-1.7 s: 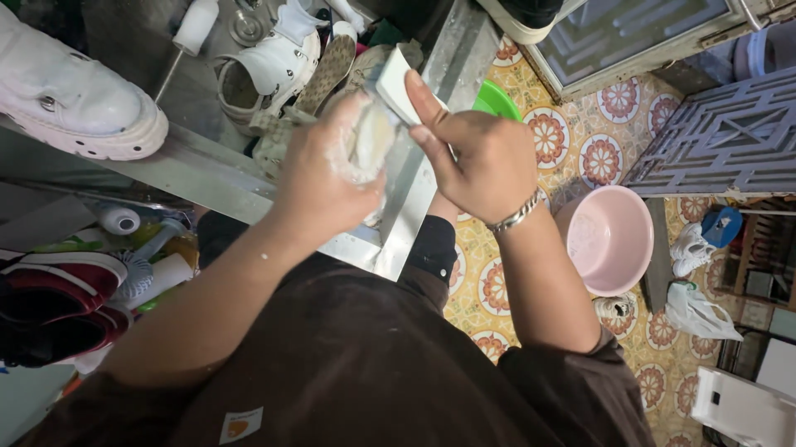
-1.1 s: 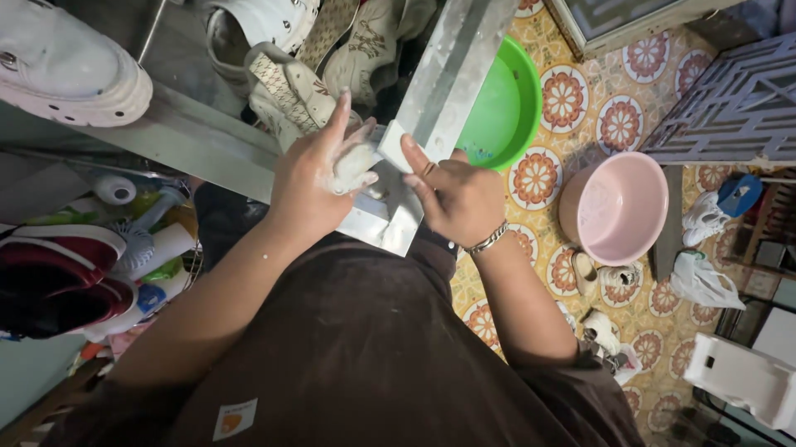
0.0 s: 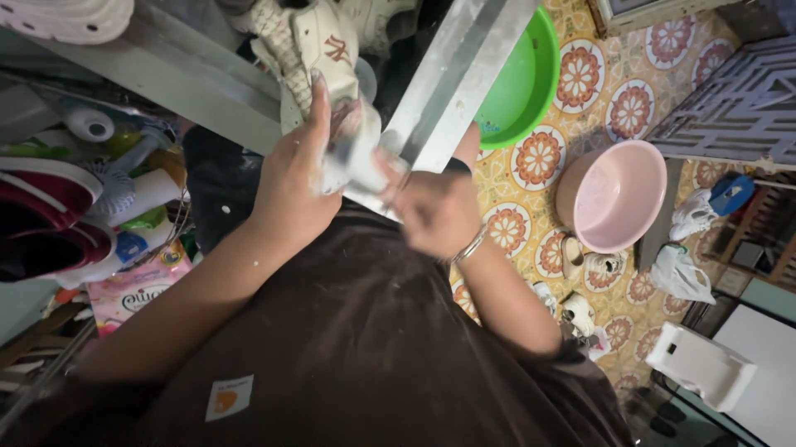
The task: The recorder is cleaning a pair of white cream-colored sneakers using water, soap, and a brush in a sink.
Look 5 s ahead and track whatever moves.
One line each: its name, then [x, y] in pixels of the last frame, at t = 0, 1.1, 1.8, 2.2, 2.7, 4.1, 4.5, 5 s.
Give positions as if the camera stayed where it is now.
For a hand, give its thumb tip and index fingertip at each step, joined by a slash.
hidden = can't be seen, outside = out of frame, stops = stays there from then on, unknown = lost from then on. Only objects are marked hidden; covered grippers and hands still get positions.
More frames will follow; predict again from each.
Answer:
cream sneaker with NY logo: [326, 87] [326, 85] [312, 82] [309, 86] [288, 92] [277, 51] [298, 16] outside
white scrub brush with gray handle: [363, 166] [359, 175] [373, 142] [359, 165] [360, 130] [421, 74] [428, 35] [430, 4]
left hand: [347, 164]/[317, 76] [341, 170]/[311, 78] [334, 168]/[309, 79] [333, 165]/[302, 80] [310, 172]/[275, 95] [301, 134]/[259, 62] [295, 58]/outside outside
right hand: [395, 177]/[391, 139] [384, 187]/[373, 154] [384, 184]/[372, 149] [390, 170]/[383, 131] [366, 174]/[355, 134] [419, 109]/[422, 79] [415, 80]/[434, 26] [422, 43]/outside

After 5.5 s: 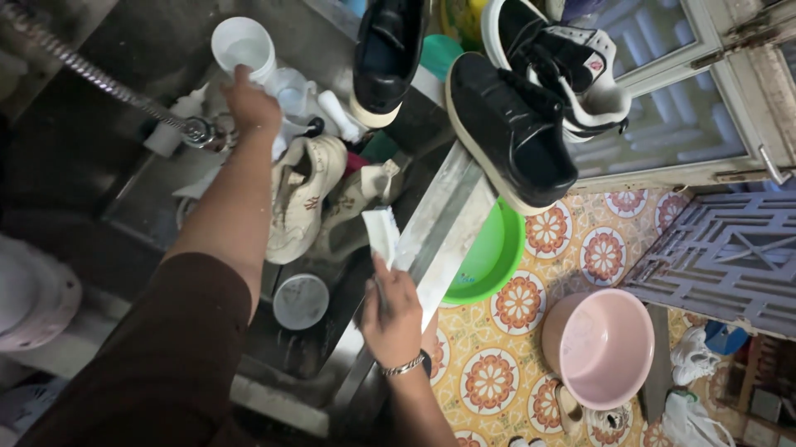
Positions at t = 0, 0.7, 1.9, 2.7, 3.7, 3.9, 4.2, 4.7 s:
white scrub brush with gray handle: [382, 242] [371, 194] stops
white plastic mug: [244, 52] [253, 100] [334, 353] [353, 378] [405, 396] [409, 397] [410, 397] [402, 396]
left hand: [261, 96]/[243, 62] [258, 137]/[253, 120] [322, 371]/[330, 352] [310, 367]/[306, 362] [343, 270]/[354, 267] [337, 244]/[332, 257] [362, 285]/[364, 282] [357, 292]/[364, 285]
right hand: [374, 285]/[377, 253] [354, 285]/[374, 247] [310, 342]/[355, 286] [328, 373]/[374, 315] [402, 389]/[440, 342] [395, 398]/[444, 342] [404, 393]/[448, 346] [400, 392]/[438, 349]

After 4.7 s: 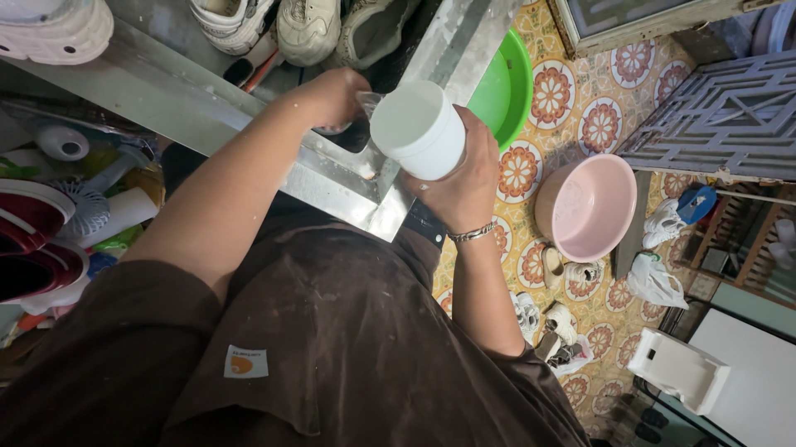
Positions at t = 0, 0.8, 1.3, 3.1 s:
white plastic mug: [418, 129] [434, 133] [496, 87] [488, 61]
left hand: [360, 111]/[368, 106] [304, 5]/[295, 48] [330, 28]/[315, 55] outside
right hand: [408, 169]/[453, 110] [409, 179]/[464, 120] [442, 105]/[504, 84] [378, 186]/[415, 147]

